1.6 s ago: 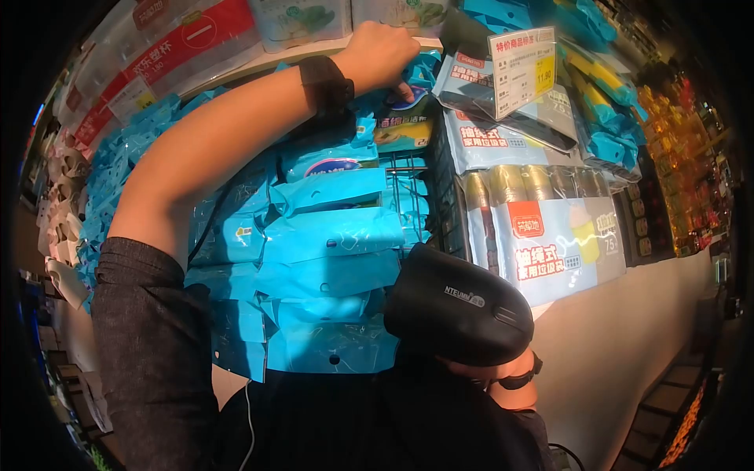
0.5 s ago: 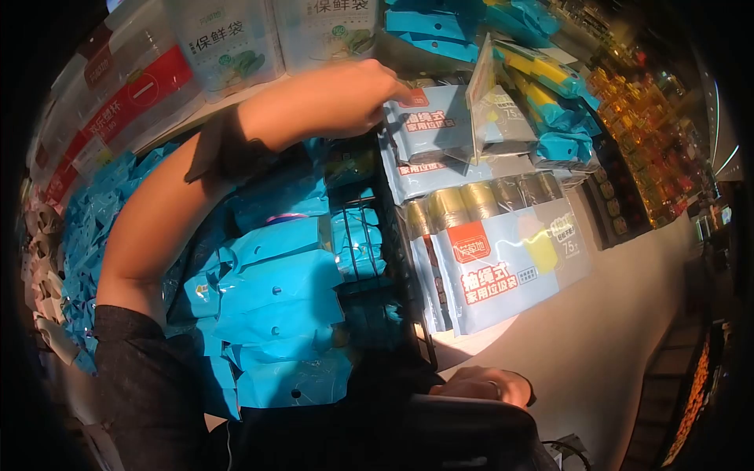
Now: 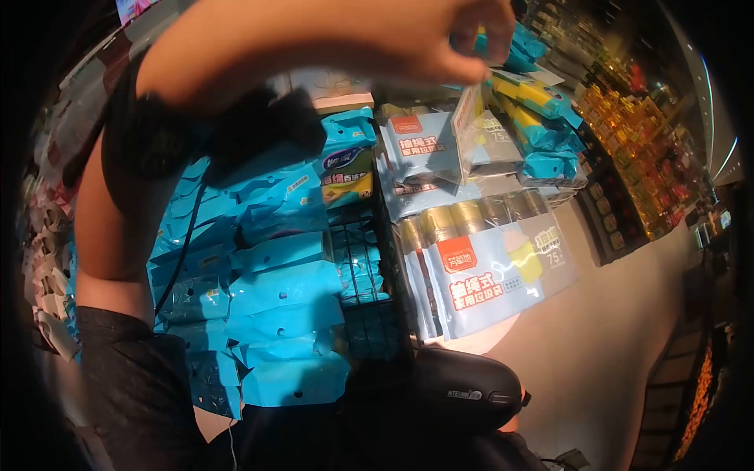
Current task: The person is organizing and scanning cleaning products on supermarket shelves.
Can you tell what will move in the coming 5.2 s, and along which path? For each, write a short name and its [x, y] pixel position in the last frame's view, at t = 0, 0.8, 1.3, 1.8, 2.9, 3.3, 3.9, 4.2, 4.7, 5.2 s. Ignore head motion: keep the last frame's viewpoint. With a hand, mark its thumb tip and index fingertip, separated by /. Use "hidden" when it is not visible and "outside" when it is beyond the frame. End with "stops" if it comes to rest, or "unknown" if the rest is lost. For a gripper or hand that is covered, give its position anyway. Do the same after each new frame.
black handheld barcode scanner: [465, 391] [533, 358] [547, 346] [587, 338] [548, 360] [550, 354] [539, 333] [536, 330] [529, 349] [544, 377]
teal and yellow sponge pack: hidden [575, 87] [579, 81] hidden [304, 214] [327, 180] [339, 183] [340, 183] [334, 196] [365, 213]
left hand: [481, 71]/[487, 44] [537, 45]/[540, 19] [523, 38]/[520, 31] [676, 76]/[602, 18] [316, 125]/[338, 88] [318, 134]/[318, 113] [337, 168]/[340, 123] [353, 181]/[351, 139] [353, 167]/[371, 134] [343, 222]/[346, 212]
right hand: [424, 395]/[415, 362] [527, 383]/[522, 350] [536, 384]/[531, 348] [578, 378]/[562, 343] [520, 408]/[524, 361] [528, 396]/[526, 359] [518, 376]/[513, 334] [516, 371]/[511, 337] [506, 393]/[502, 358] [521, 414]/[519, 387]

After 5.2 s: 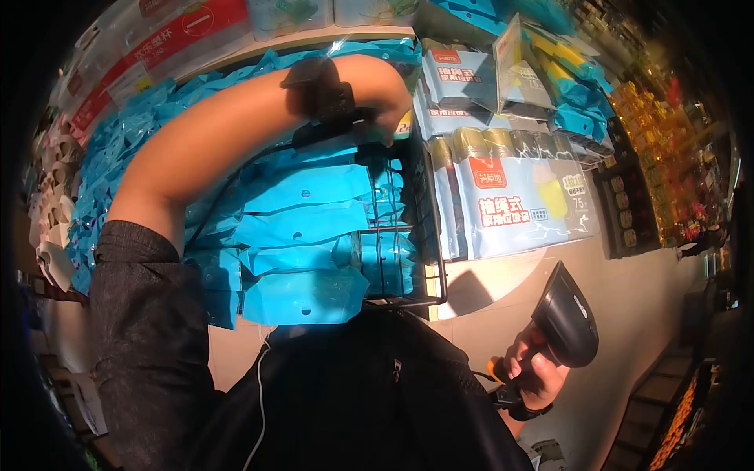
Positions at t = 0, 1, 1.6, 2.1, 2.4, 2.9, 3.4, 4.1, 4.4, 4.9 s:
black handheld barcode scanner: [563, 320] [546, 315] [553, 328] [560, 339] [545, 324] [536, 287] [537, 299] [156, 319] [166, 320] [162, 319]
teal and yellow sponge pack: [401, 112] [381, 108] [360, 98] stops
teal and yellow sponge pack: hidden hidden outside outside outside [135, 128] [126, 127] stops
stack of teal sponge packs: [470, 3] [470, 3] [470, 3] [470, 3] [470, 3] [470, 3] [470, 3] [470, 3] outside outside
left hand: [373, 131]/[376, 123] [366, 110]/[399, 70] outside outside unknown
right hand: [537, 359]/[535, 330] [525, 349]/[519, 324] [528, 364]/[525, 337] [537, 370]/[535, 350] [534, 362]/[533, 339] [519, 326]/[509, 294] [490, 389]/[469, 285] outside [453, 24]/outside outside

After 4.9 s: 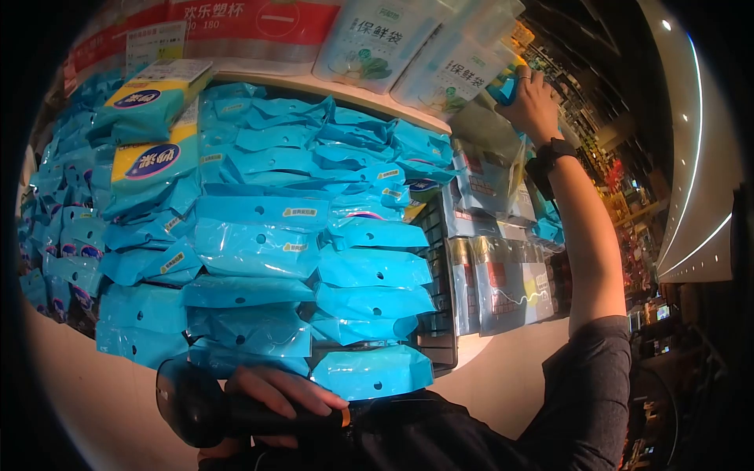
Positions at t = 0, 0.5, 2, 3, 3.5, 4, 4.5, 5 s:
black handheld barcode scanner: [218, 406] [216, 402] [226, 397] [225, 394] [237, 402] [248, 403] [241, 399] [226, 395]
stack of teal sponge packs: [511, 82] [597, 43] [279, 125] stops
pair of teal and yellow sponge packs: hidden hidden [532, 118] [558, 15] [259, 44] stops
teal and yellow sponge pack: hidden hidden hidden hidden hidden [551, 182] [560, 187] [577, 39]
teal and yellow sponge pack: hidden hidden hidden hidden hidden [539, 196] [542, 199] [513, 68]
left hand: [289, 448]/[289, 411] [301, 440]/[299, 409] [303, 436]/[299, 404] [307, 436]/[302, 407] [300, 438]/[290, 402] [312, 435]/[298, 400] [308, 435]/[296, 400] [311, 429]/[310, 406]
right hand: [501, 106]/[520, 71] [599, 73]/[625, 58] [536, 143]/[541, 112] [577, 49]/[611, 18] [432, 107]/[442, 46] [536, 212]/[563, 183] [556, 210]/[571, 191] [565, 138]/[605, 26]

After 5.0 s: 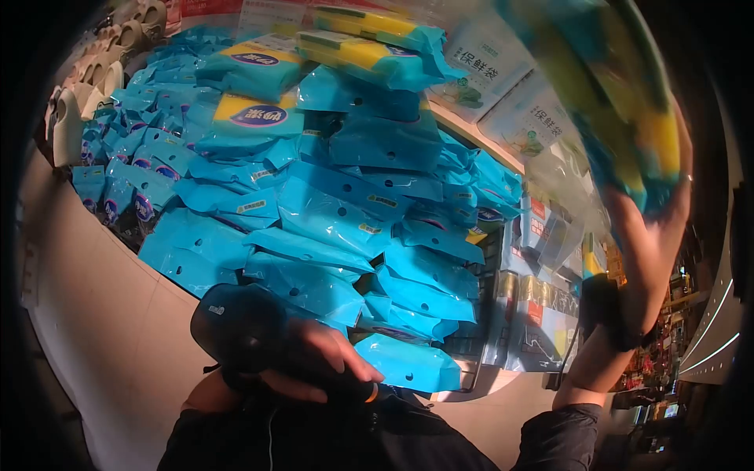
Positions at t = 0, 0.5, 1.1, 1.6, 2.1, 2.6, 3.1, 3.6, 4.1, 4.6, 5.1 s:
black handheld barcode scanner: [259, 336] [252, 339] [285, 354] [288, 353] [325, 340] [609, 357] [594, 300] [598, 288] [578, 286] [578, 279] [578, 279]
teal and yellow sponge pack: [630, 100] [269, 201] [286, 203] [286, 203] [286, 203] [286, 203] [286, 203] [286, 203] [286, 203] [286, 203] [269, 262]
teal and yellow sponge pack: [583, 118] [319, 268] stops
teal and yellow sponge pack: [593, 259] [593, 259] [593, 259] [627, 274] [457, 298] [456, 303] [474, 310] [474, 293] [423, 209] [524, 389] [524, 245]
left hand: [326, 396]/[338, 369] [322, 401]/[331, 370] [329, 408]/[338, 369] [330, 404]/[336, 366] [395, 426]/[407, 365] [486, 426]/[472, 403] [432, 342]/[472, 324] [406, 298]/[410, 249] [404, 299]/[388, 258] [429, 367]/[462, 320] [230, 224]/[217, 185]
right hand: [615, 180]/[657, 92] [342, 277]/[302, 194] [628, 235]/[641, 240] [614, 271]/[628, 269] [456, 363]/[492, 269] [579, 416]/[570, 370] [586, 351]/[580, 306] [582, 303]/[593, 292] [559, 314]/[596, 288] [528, 376]/[546, 324] [534, 240]/[549, 231]

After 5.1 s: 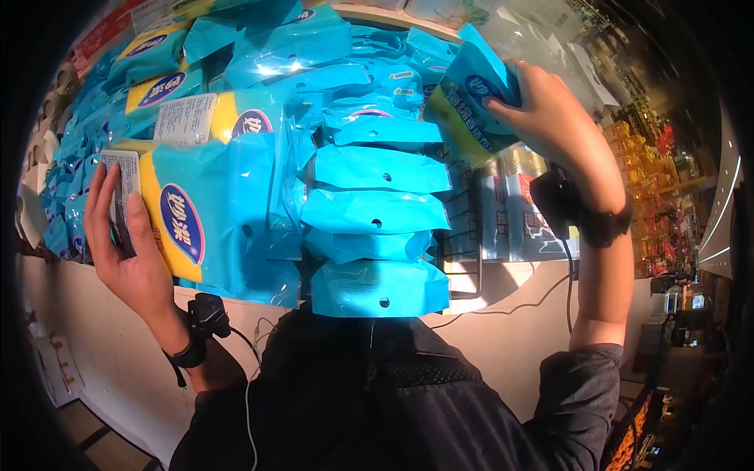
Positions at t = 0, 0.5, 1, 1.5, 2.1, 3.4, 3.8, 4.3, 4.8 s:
black handheld barcode scanner: [572, 145] [572, 145] [572, 145] [572, 145] [573, 153] [620, 135] [570, 148] [568, 146] [565, 142]
teal and yellow sponge pack: [194, 214] [198, 206] [201, 203] [202, 203] [236, 112] [344, 160] [342, 156] [548, 120] [445, 108]
teal and yellow sponge pack: [475, 97] [434, 103] [429, 100] [436, 90] [415, 87] hidden hidden hidden hidden
left hand: [135, 193]/[116, 166] [140, 185]/[129, 158] [141, 184]/[129, 156] [155, 178]/[127, 141] [123, 168]/[141, 135] [240, 174]/[239, 126] [231, 169]/[234, 129] [215, 212]/[260, 143] [253, 198]/[230, 154]
right hand: [493, 96]/[511, 84] [453, 109]/[433, 86] [433, 145]/[431, 139] [435, 139]/[428, 136] [563, 191]/[580, 162] [606, 141]/[617, 136] [553, 173]/[589, 150] [571, 207]/[591, 150] [452, 142]/[446, 96]

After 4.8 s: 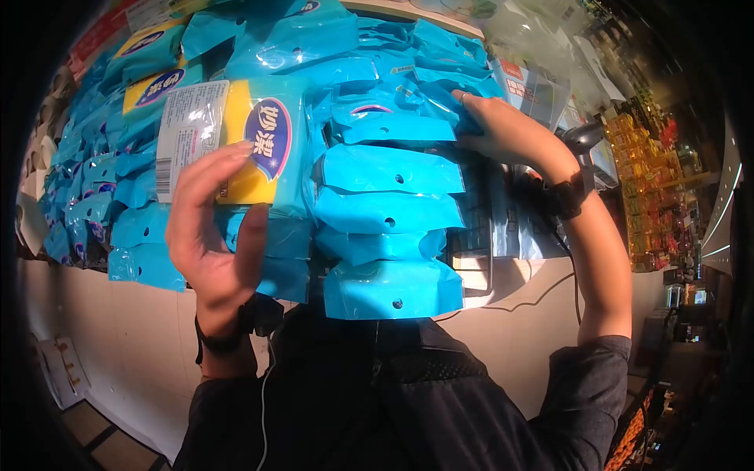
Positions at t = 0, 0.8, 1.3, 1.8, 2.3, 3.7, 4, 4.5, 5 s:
black handheld barcode scanner: [583, 141] [583, 141] [579, 149] [554, 371] [639, 221] hidden [577, 127] stops
teal and yellow sponge pack: [459, 104] [451, 121] [451, 117] [451, 117] [451, 117] [451, 117] [451, 117] hidden hidden
teal and yellow sponge pack: [236, 139] [232, 148] [239, 163] [313, 141] [317, 125] [527, 152] [502, 148] [453, 120] [455, 143]
left hand: [264, 203]/[238, 157] [200, 169]/[156, 141] [211, 217]/[184, 170] [254, 181]/[278, 139] [231, 183]/[285, 137] [200, 196]/[248, 116] [234, 179]/[256, 117] [238, 203]/[264, 124] unknown
right hand: [465, 138]/[458, 91] [468, 151]/[460, 137] [569, 173]/[586, 156] [532, 342]/[536, 323] [582, 260]/[593, 227] [592, 167]/[599, 120] [510, 166]/[524, 134] [470, 133]/[460, 109] [476, 171]/[476, 170]

